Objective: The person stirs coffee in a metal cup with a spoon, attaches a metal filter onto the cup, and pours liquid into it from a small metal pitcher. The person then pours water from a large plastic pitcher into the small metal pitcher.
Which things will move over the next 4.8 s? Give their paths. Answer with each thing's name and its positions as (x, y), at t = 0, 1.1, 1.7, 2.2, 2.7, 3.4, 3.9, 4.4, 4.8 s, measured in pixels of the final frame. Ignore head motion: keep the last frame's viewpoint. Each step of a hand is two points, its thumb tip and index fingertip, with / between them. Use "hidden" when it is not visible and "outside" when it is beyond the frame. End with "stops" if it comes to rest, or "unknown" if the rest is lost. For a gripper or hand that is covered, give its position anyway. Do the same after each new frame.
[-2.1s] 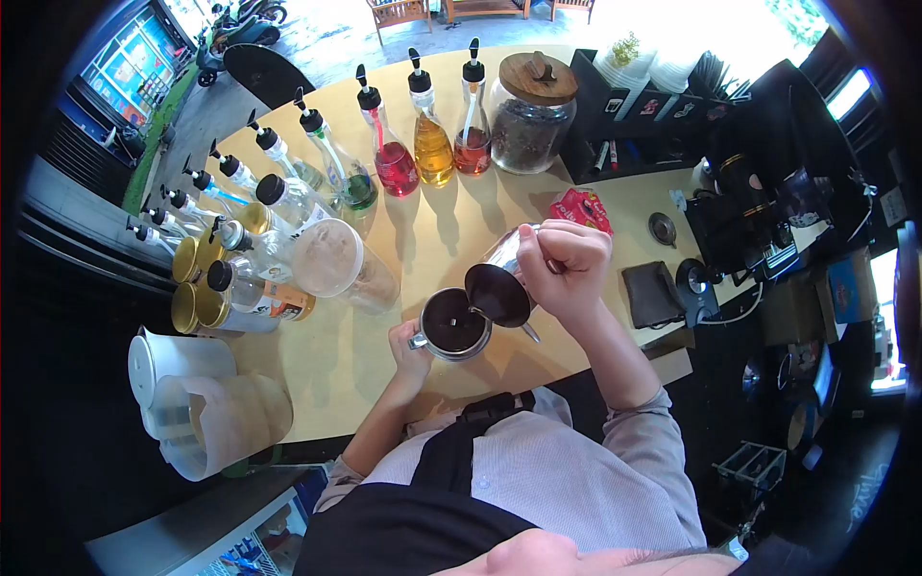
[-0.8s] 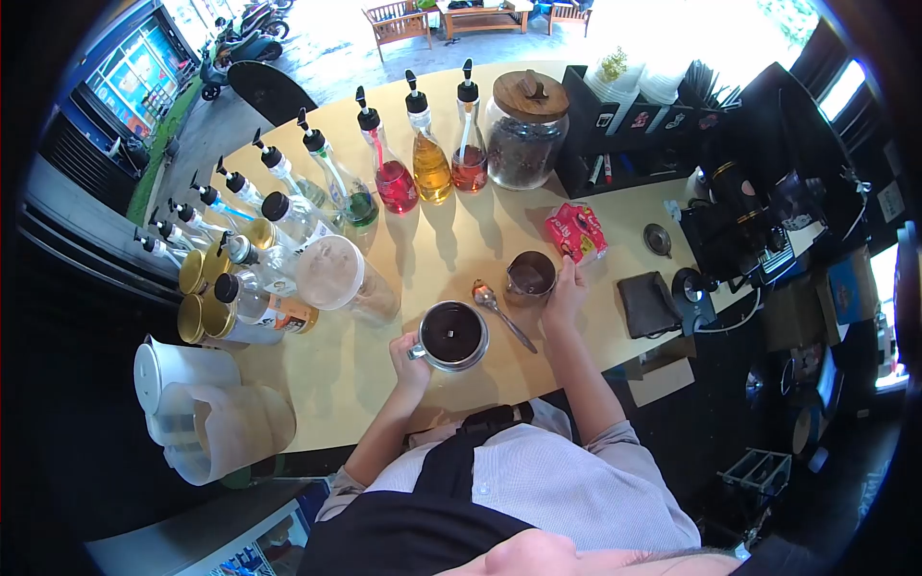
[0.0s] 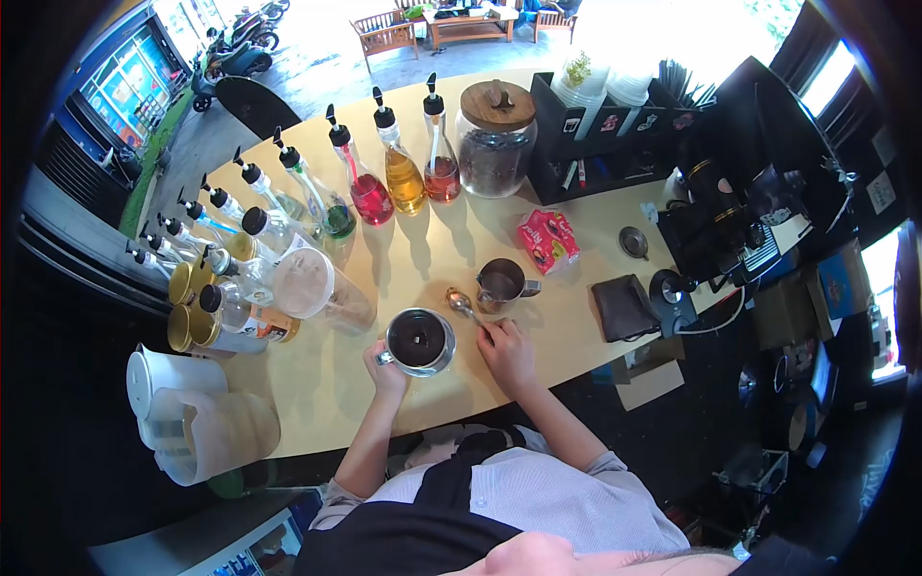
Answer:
metal spoon: (474, 317) (465, 298) (448, 303) (450, 303) (448, 310) (452, 321) (454, 320) (448, 307) (449, 308)
metal cup with handle: (418, 341) (435, 338) stops
left hand: (379, 336)/(402, 343) (395, 335)/(412, 348) (389, 336)/(408, 352) (392, 335)/(416, 343) (391, 335)/(416, 343) (395, 335)/(415, 346) (404, 335)/(413, 344) (394, 335)/(413, 347) (409, 337)/(412, 346)
right hand: (483, 333)/(489, 323) (485, 310)/(490, 298) (470, 314)/(467, 304) (472, 311)/(473, 306) (473, 320)/(469, 318) (475, 325)/(466, 323) (476, 323)/(471, 322) (465, 319)/(466, 309) (470, 323)/(472, 315)

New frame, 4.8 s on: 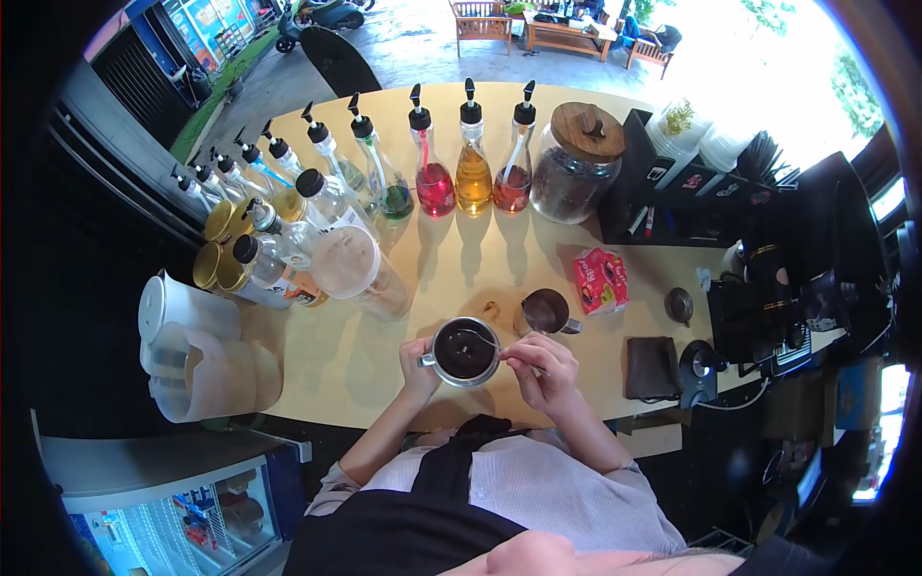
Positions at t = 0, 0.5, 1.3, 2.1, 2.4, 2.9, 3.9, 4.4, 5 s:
metal spoon: (496, 346) (500, 343) (500, 345) (499, 352) (496, 356) (499, 352) (487, 366) (491, 353) (498, 357)
right hand: (507, 354)/(512, 348) (517, 347)/(516, 346) (513, 351)/(516, 348) (513, 360)/(511, 357) (506, 376)/(505, 364) (504, 375)/(504, 359) (505, 370)/(506, 366) (494, 363)/(508, 348) (506, 374)/(513, 360)

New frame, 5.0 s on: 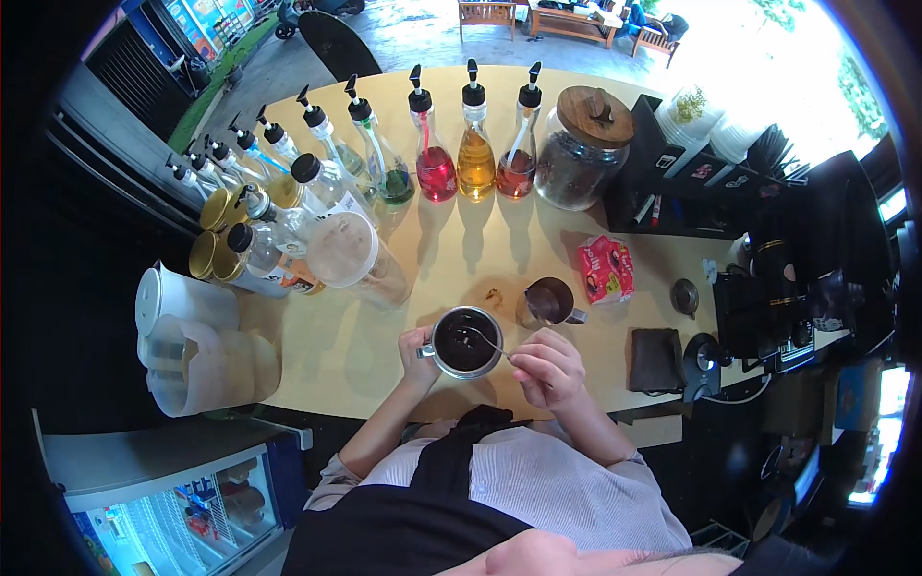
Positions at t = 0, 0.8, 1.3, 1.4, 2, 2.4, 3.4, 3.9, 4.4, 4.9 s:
right hand: (508, 369)/(516, 353) (492, 382)/(506, 365) (497, 383)/(510, 368) (492, 380)/(505, 365) (506, 372)/(514, 353) (505, 371)/(513, 351) (506, 366)/(512, 351) (513, 369)/(518, 351) (508, 371)/(513, 353) (516, 369)/(520, 353)

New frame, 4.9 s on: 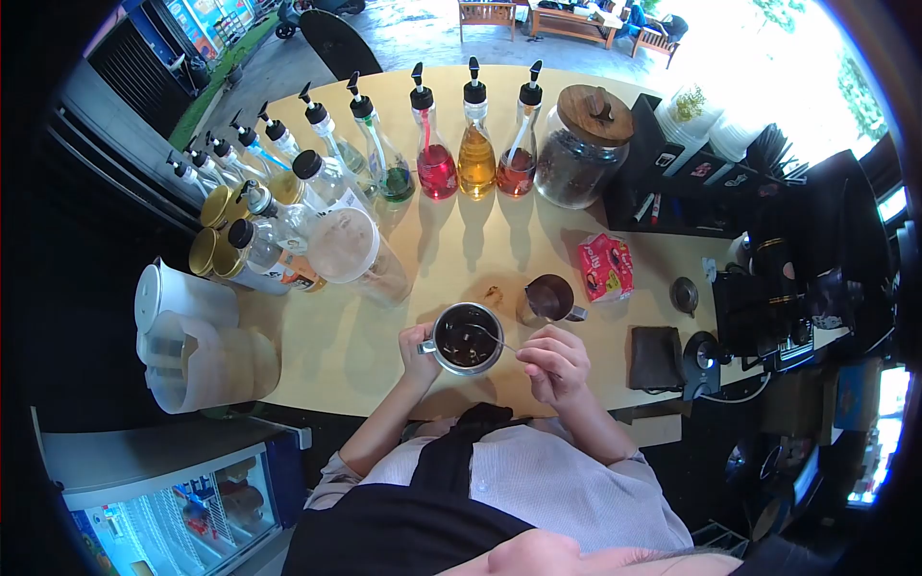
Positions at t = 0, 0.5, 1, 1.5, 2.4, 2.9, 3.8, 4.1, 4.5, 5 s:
metal spoon: (506, 344) (503, 339) (505, 347) (504, 342) (509, 342) (506, 338) (457, 342) (433, 344) (420, 379) (417, 387)
right hand: (517, 364)/(521, 348) (510, 366)/(514, 348) (515, 376)/(519, 353) (513, 367)/(516, 347) (518, 362)/(521, 344) (532, 347)/(533, 338) (515, 377)/(517, 364) (495, 378)/(501, 359) (483, 386)/(490, 373) (491, 380)/(501, 367)

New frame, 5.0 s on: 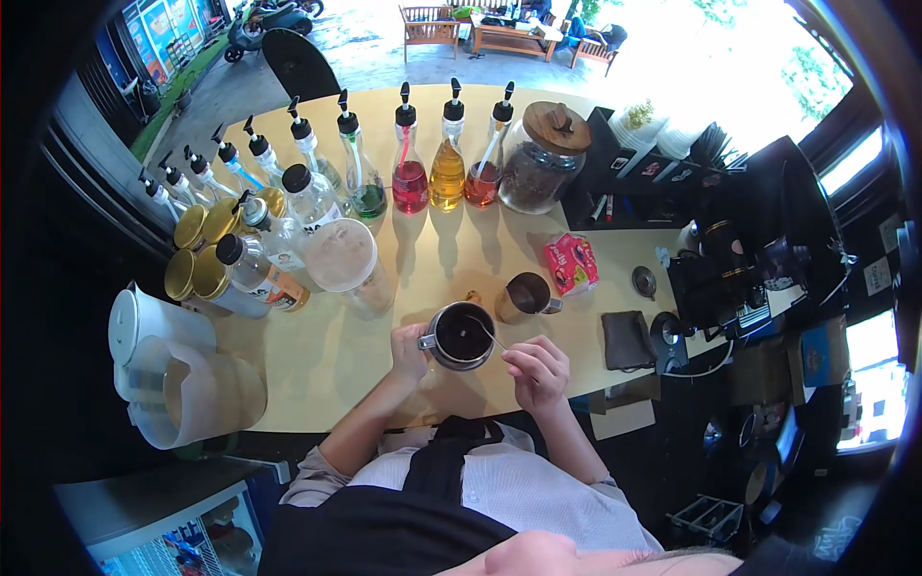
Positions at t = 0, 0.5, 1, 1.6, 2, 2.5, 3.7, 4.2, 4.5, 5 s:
metal spoon: (497, 340) (522, 343) (541, 360) (521, 352) (514, 339) (530, 328) stops
right hand: (504, 361)/(509, 350) (520, 350)/(523, 343) (533, 365)/(528, 355) (515, 360)/(515, 351) (508, 351)/(510, 344) (552, 296)/(545, 299) (552, 251)/(561, 280) (547, 250)/(557, 280) (543, 251)/(553, 281) (537, 251)/(554, 284)

